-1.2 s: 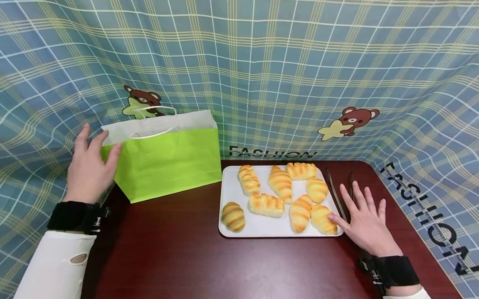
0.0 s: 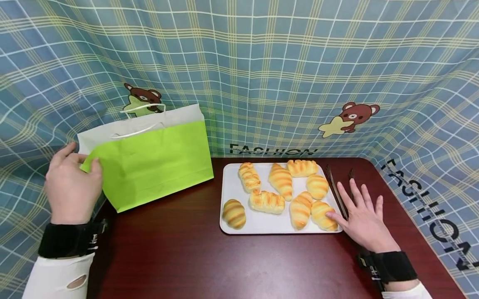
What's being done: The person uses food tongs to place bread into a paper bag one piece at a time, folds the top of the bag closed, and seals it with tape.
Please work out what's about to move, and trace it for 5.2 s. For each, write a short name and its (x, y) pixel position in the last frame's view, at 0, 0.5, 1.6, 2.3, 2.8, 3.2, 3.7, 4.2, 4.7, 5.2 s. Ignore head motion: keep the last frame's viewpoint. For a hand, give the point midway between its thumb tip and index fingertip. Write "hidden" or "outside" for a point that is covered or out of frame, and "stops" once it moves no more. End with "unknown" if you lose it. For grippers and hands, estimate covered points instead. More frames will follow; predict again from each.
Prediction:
green paper bag: (151, 158) (160, 163) stops
metal food tongs: (336, 195) (336, 195) (336, 195) (339, 197) (351, 190) (351, 190) (338, 198) (332, 198) (338, 194) (324, 156)
small round yellow bread roll: (317, 186) (317, 186) (317, 186) (317, 186) (317, 186) (317, 186) (317, 186) (317, 186) (321, 186) (300, 147)
left hand: (87, 160) (106, 170) (109, 159) stops

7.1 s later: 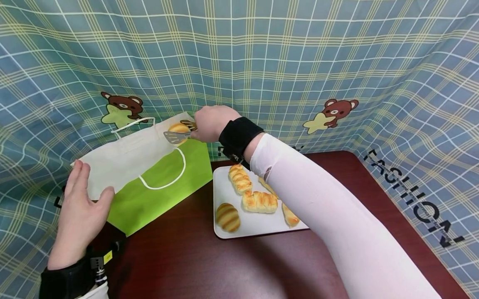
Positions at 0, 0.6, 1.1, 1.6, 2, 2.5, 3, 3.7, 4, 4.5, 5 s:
metal food tongs: (187, 131) (187, 137) (188, 143) (190, 144) (190, 141) (200, 128) (251, 128) (319, 167) (323, 168) (317, 165) (322, 171)
small round yellow bread roll: (178, 132) (183, 134) (187, 139) (189, 142) hidden hidden hidden hidden hidden hidden hidden
right hand: (198, 135) (198, 135) (201, 139) (202, 141) (204, 139) (218, 132) (260, 130) (323, 170) (327, 170) (320, 168) (325, 175)

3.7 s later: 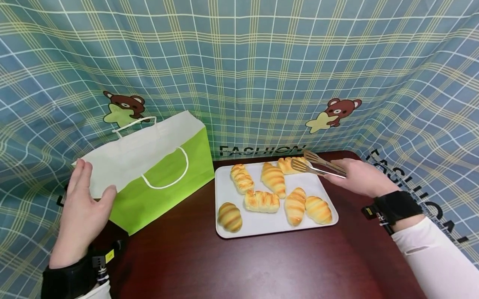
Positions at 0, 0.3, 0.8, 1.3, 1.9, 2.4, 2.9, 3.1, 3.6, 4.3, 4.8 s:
metal food tongs: (323, 167) (326, 167) (320, 165) (325, 170) (323, 173) (316, 174) (317, 175) (317, 175) (323, 171) (319, 163) (305, 155)
ridged oblong bread: (293, 165) (293, 165) (293, 165) (293, 165) (293, 165) (293, 167) (293, 167) (293, 167) (298, 164) (291, 154) (277, 146)
right hand: (327, 170) (331, 170) (323, 167) (329, 175) (327, 174) (320, 176) (323, 179) (323, 179) (328, 176) (324, 169) (313, 158)

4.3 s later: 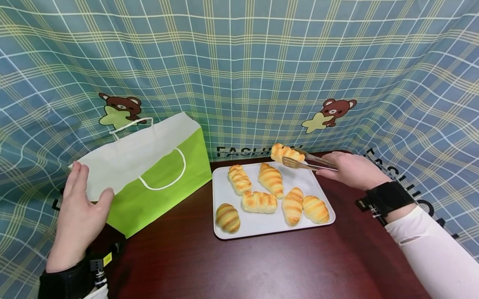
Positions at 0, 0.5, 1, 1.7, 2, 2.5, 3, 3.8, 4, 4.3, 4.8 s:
metal food tongs: (315, 163) (301, 154) (282, 144) (242, 123) (222, 121) (195, 120) (184, 126) (195, 122) (188, 126) (177, 133) (177, 137)
ridged oblong bread: (287, 154) (273, 146) (253, 136) (211, 117) (190, 122) (165, 127) (157, 131) (175, 133) (170, 139) (161, 151) (165, 154)
right hand: (320, 169) (309, 158) (292, 147) (255, 127) (236, 121) (206, 117) (193, 120) (205, 106) (198, 110) (189, 123) (188, 129)

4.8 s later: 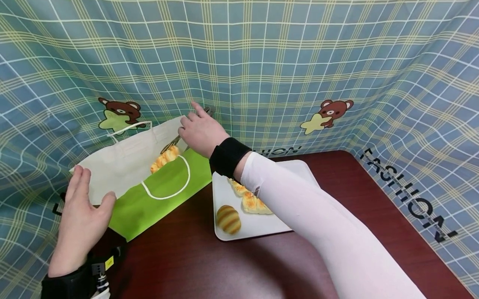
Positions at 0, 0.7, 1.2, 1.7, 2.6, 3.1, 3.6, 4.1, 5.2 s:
metal food tongs: (177, 141) (189, 133) (244, 126) (288, 159) (292, 184) (291, 185) (291, 184) (292, 183) (293, 174)
striped croissant: (272, 185) (272, 185) (272, 185) (272, 185) (272, 185) (272, 185) (272, 184) (272, 183) (271, 170)
right hand: (188, 133) (197, 125) (250, 124) (296, 162) (299, 187) (297, 189) (297, 189) (298, 188) (301, 178)

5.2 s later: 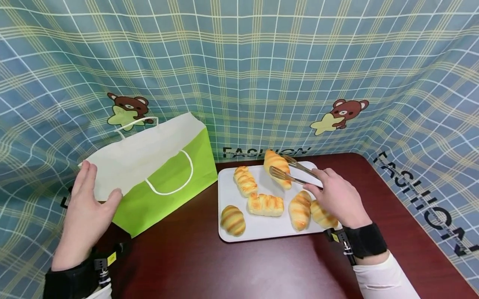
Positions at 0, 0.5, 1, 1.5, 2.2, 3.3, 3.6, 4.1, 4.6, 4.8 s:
metal food tongs: (301, 174) (288, 156) (250, 127) (207, 118) (174, 132) (173, 142) (175, 144) (167, 151) (165, 156) (164, 156)
striped croissant: (278, 169) (262, 151) (223, 130) (186, 126) (161, 141) (163, 151) (168, 154) (169, 160) (167, 165) (166, 166)
right hand: (310, 179) (298, 158) (263, 127) (220, 122) (190, 131) (184, 139) (187, 140) (182, 146) (180, 152) (180, 152)

